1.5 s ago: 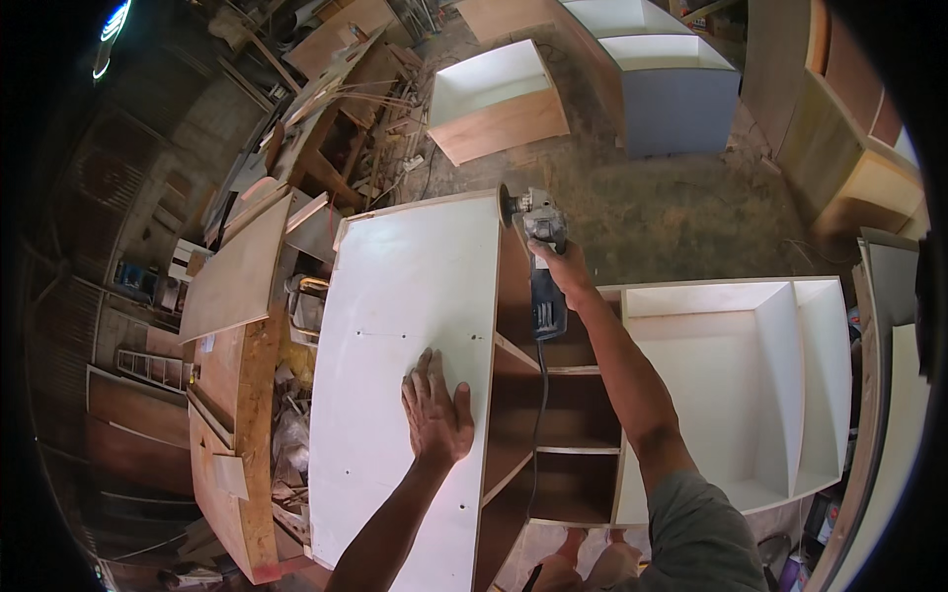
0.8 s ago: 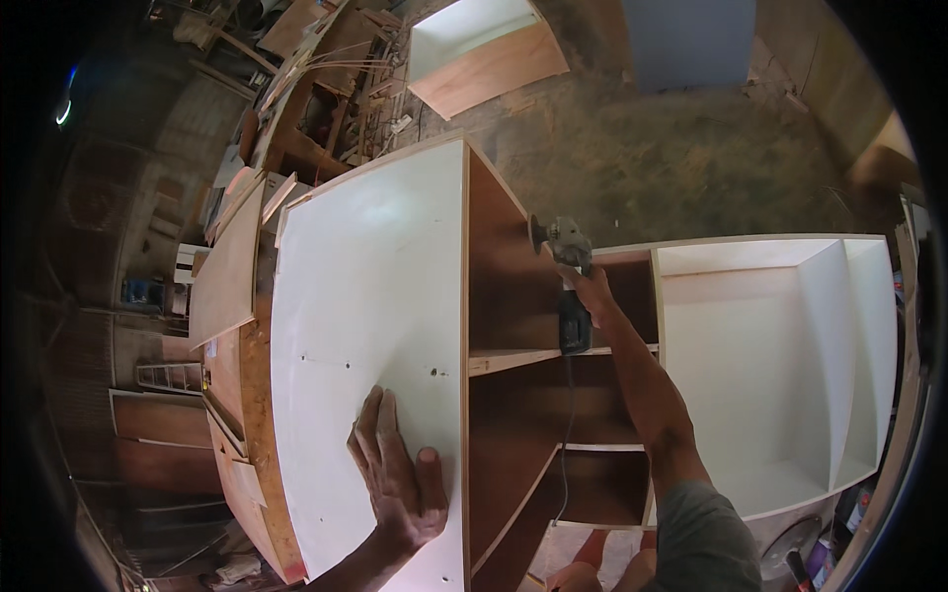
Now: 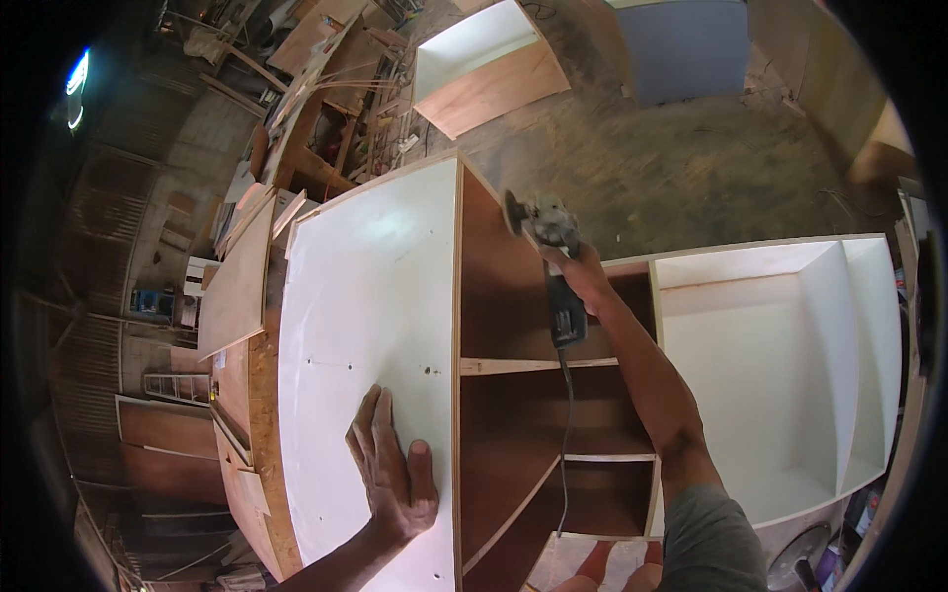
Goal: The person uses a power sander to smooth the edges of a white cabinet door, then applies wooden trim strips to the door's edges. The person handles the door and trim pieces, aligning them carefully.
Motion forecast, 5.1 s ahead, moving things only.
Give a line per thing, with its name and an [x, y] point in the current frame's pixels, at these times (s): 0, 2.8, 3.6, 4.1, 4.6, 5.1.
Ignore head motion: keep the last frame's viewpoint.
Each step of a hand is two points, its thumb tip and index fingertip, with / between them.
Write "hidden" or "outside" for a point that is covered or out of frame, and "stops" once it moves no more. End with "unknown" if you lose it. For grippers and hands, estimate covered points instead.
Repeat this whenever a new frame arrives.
corded angle grinder with sanding disc: [557, 269] [643, 374] [655, 524] [647, 525] [582, 239] [546, 240]
right hand: [544, 251]/[547, 250] [642, 359]/[639, 367] [656, 517]/[657, 513] [650, 513]/[647, 516] [565, 210]/[572, 224] [526, 210]/[536, 217]

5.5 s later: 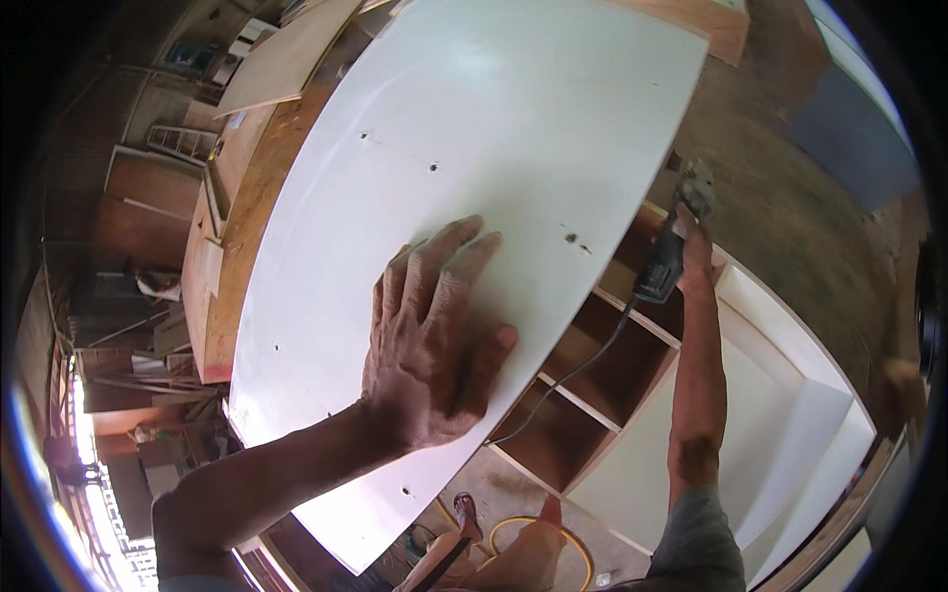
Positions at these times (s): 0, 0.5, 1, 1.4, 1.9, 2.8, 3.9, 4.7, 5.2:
corded angle grinder with sanding disc: [674, 234] [676, 238] [678, 241] [680, 244] [712, 205] hidden [695, 472] outside outside
left hand: [502, 327]/[492, 238] [516, 337]/[481, 241] [516, 331]/[483, 240] [513, 325]/[492, 236] [506, 315]/[491, 232] [516, 336]/[494, 238] [536, 317]/[497, 229] [631, 199]/[594, 129] [585, 318]/[562, 221]
right hand: [679, 205]/[674, 209] [663, 228]/[657, 229] [665, 229]/[657, 231] [684, 211]/[676, 216] [713, 169]/[704, 179] [663, 229]/[653, 230] [709, 464]/[697, 447] outside outside

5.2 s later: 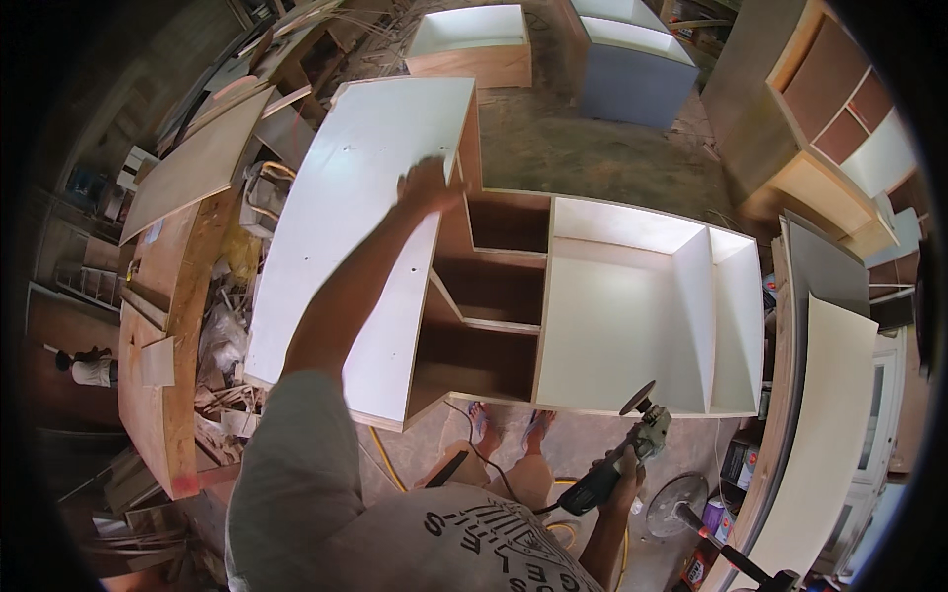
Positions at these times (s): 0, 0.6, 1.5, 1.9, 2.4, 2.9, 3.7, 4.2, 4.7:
corded angle grinder with sanding disc: [622, 462] [633, 432] [622, 509] [635, 516] [673, 445] [663, 444] [663, 415] [658, 424] [651, 421]
left hand: [461, 186]/[438, 160] [429, 262]/[411, 224] [419, 439]/[424, 415] [409, 397]/[429, 374] [524, 415]/[514, 394] [556, 344]/[537, 325] [547, 345]/[532, 325] [504, 336]/[485, 321] [489, 334]/[466, 326]
right hand: [630, 449]/[621, 452] [640, 420]/[634, 422] [642, 494]/[625, 493] [655, 498]/[638, 496] [684, 426]/[670, 432] [672, 429]/[661, 436] [670, 398]/[660, 406] [664, 409]/[656, 417] [656, 405]/[646, 414]

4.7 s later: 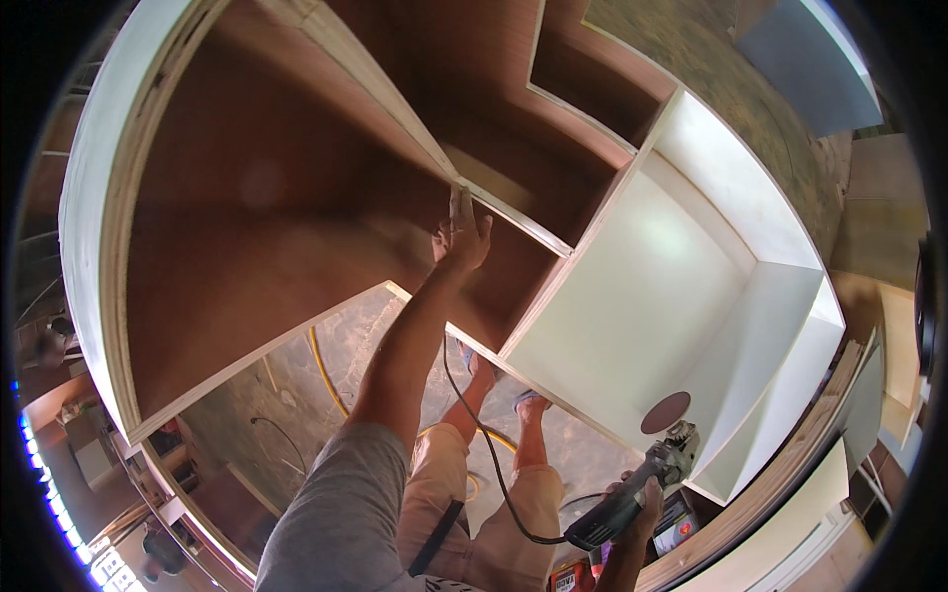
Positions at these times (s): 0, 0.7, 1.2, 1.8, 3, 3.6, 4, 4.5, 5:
corded angle grinder with sanding disc: [638, 490] [524, 327] [472, 259] [474, 259] [444, 255] [400, 251] [430, 249] [455, 254] hidden
left hand: [488, 221]/[460, 193] [79, 383]/[66, 333] [80, 253]/[95, 106] [87, 239]/[93, 113] [93, 235]/[95, 114] [110, 207]/[99, 106] [104, 214]/[96, 108] [89, 239]/[92, 114] [73, 254]/[91, 115]
right hand: [659, 478]/[638, 472] [544, 302]/[527, 301] [480, 224]/[473, 231] [478, 220]/[473, 225] [447, 227]/[451, 230] [387, 204]/[414, 206] [427, 212]/[439, 216] [454, 224]/[458, 229] [466, 217]/[466, 225]

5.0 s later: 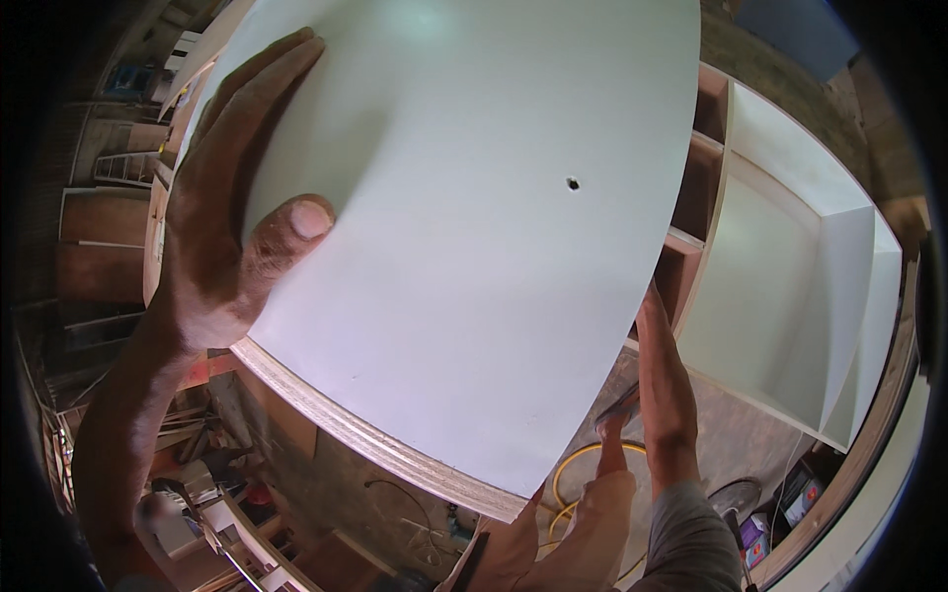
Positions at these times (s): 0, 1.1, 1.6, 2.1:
corded angle grinder with sanding disc: hidden hidden [641, 282] [684, 313]
left hand: [329, 223]/[307, 48] [306, 227]/[291, 47] [313, 214]/[304, 51] [312, 219]/[298, 61]
right hand: [621, 230]/[615, 239] [636, 219]/[624, 225] [647, 256]/[637, 262] [690, 290]/[679, 293]

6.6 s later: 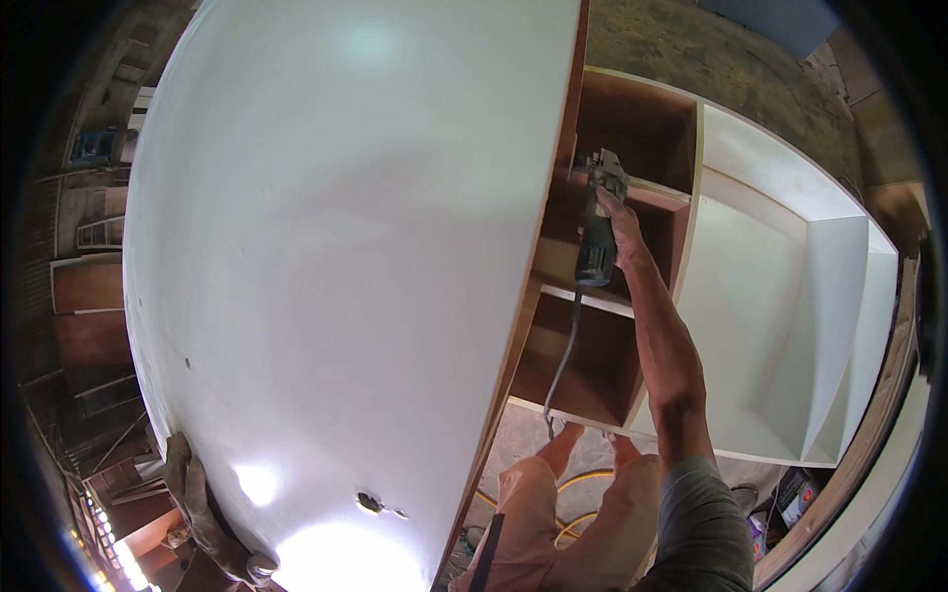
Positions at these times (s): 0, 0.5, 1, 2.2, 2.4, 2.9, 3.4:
corded angle grinder with sanding disc: [601, 216] [599, 223] [661, 366] [641, 553] [627, 571] outside outside
right hand: [600, 188]/[592, 200] [598, 193]/[590, 207] [671, 344]/[657, 350] [659, 550]/[644, 546] [654, 569]/[631, 562] outside outside

